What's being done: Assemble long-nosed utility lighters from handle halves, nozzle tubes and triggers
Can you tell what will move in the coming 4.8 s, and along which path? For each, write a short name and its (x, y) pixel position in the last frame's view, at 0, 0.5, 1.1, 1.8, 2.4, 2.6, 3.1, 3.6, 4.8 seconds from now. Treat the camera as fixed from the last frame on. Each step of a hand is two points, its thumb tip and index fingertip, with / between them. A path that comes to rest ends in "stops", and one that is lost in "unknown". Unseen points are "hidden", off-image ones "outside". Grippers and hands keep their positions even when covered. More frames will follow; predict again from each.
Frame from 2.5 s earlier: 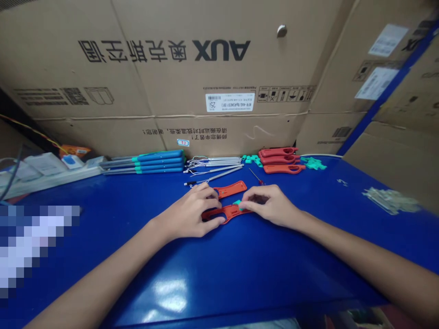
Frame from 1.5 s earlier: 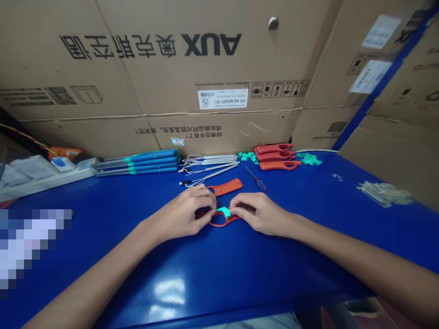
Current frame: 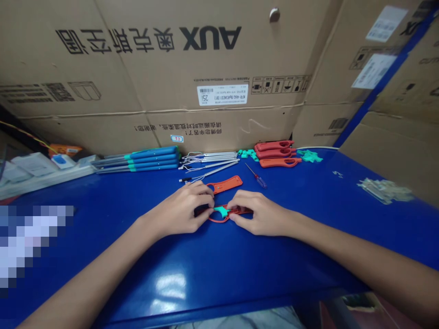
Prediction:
metal nozzle tube with wires: (215, 171) (215, 171) (215, 171) (215, 171) (218, 173) (224, 175) (233, 191) (227, 193) (205, 189)
left hand: (211, 210)/(212, 213) (220, 224)/(219, 213) (219, 223)/(219, 212) (185, 184)/(186, 178) (189, 180)/(188, 181) (202, 187)/(202, 185) (226, 212)/(228, 210) (213, 197)/(224, 186) (207, 193)/(203, 192)
right hand: (232, 216)/(226, 213) (232, 217)/(223, 214) (233, 217)/(222, 212) (239, 202)/(233, 201) (241, 201)/(234, 200) (239, 201)/(230, 192) (233, 211)/(225, 208) (238, 206)/(228, 206) (245, 193)/(239, 180)

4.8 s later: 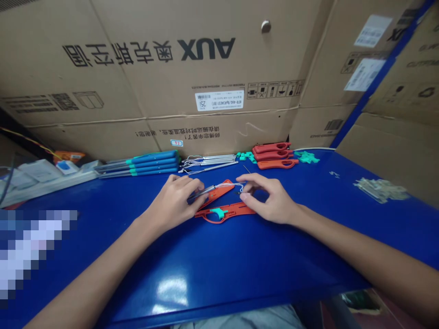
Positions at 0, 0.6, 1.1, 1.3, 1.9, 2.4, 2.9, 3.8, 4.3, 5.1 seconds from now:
metal nozzle tube with wires: (204, 192) (204, 197) (204, 197) (203, 197) (203, 199) (202, 202) (202, 203) (201, 207) (201, 211) (197, 215)
left hand: (206, 195)/(202, 194) (210, 201)/(204, 197) (209, 199)/(202, 199) (208, 198)/(203, 199) (207, 199)/(206, 202) (202, 203)/(204, 203) (195, 203)/(202, 208) (198, 208)/(201, 210) (199, 211)/(201, 214) (191, 216)/(195, 219)
right hand: (242, 195)/(236, 182) (243, 196)/(239, 186) (244, 195)/(238, 185) (242, 194)/(238, 186) (242, 196)/(239, 195) (239, 206)/(235, 208) (239, 208)/(234, 211) (240, 210)/(231, 213) (240, 213)/(227, 217) (236, 213)/(225, 216)

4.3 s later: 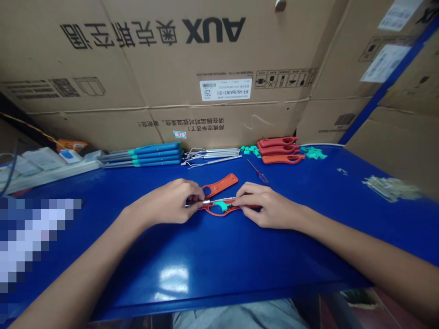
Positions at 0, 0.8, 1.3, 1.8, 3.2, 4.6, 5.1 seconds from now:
left hand: (201, 203)/(204, 206) (193, 208)/(197, 211) (194, 208)/(196, 213) (194, 208)/(196, 215) (195, 209)/(195, 214) (222, 210)/(218, 201) (221, 210)/(218, 204)

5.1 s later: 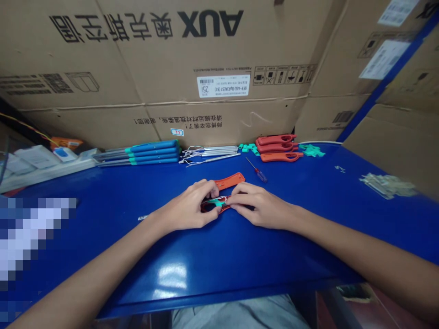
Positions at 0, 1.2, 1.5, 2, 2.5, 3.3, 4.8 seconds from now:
metal nozzle tube with wires: (205, 203) (206, 202) (206, 203) (206, 202) (206, 202) (207, 201) (148, 216)
left hand: (219, 208)/(216, 202) (217, 207)/(219, 201) (215, 207)/(219, 201) (217, 204)/(220, 202) (217, 202)/(216, 202) (216, 205)/(219, 197) (218, 197)/(223, 192)
right hand: (233, 206)/(225, 208) (232, 205)/(231, 207) (235, 203)/(234, 206) (232, 204)/(232, 206) (233, 203)/(233, 205) stops

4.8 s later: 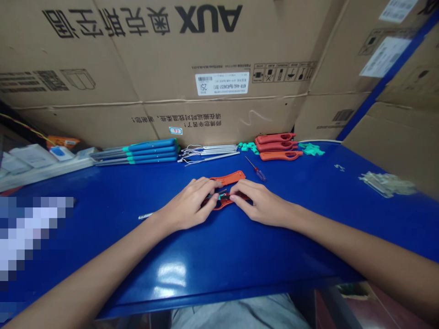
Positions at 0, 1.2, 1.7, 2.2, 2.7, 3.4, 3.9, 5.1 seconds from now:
left hand: (217, 196)/(222, 191) (221, 205)/(218, 202) (221, 203)/(218, 207) (225, 206)/(224, 200) (227, 210)/(222, 202) (226, 207)/(222, 198) (219, 202)/(222, 202) (217, 200)/(223, 205)

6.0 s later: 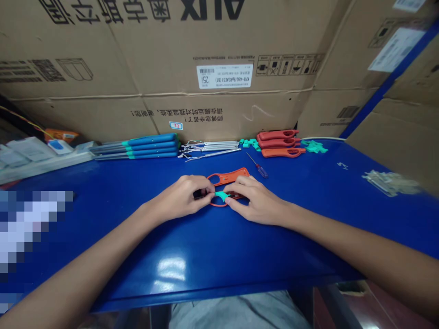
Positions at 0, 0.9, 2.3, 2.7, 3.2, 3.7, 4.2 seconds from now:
left hand: (212, 195)/(214, 198) (220, 209)/(219, 195) (220, 212)/(221, 192) (219, 212)/(212, 203) (198, 198)/(204, 199) (203, 200)/(205, 203) (204, 199)/(209, 195)
right hand: (227, 200)/(224, 196) (227, 202)/(219, 196) (234, 202)/(227, 200) stops

